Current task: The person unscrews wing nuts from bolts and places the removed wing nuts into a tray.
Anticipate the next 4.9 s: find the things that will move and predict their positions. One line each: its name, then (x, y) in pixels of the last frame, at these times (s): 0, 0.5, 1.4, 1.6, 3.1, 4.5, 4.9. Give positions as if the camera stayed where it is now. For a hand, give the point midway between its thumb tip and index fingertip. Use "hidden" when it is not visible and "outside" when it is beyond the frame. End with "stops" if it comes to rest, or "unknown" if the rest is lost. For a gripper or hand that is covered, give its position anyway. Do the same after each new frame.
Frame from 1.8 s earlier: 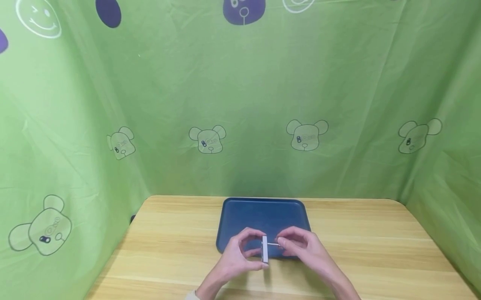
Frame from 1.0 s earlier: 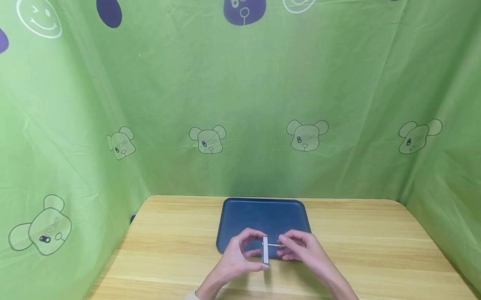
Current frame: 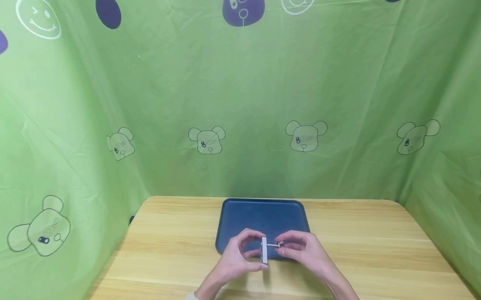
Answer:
right hand: (288, 245) (290, 237) (290, 241) (290, 243) (290, 238) (289, 242) (291, 235)

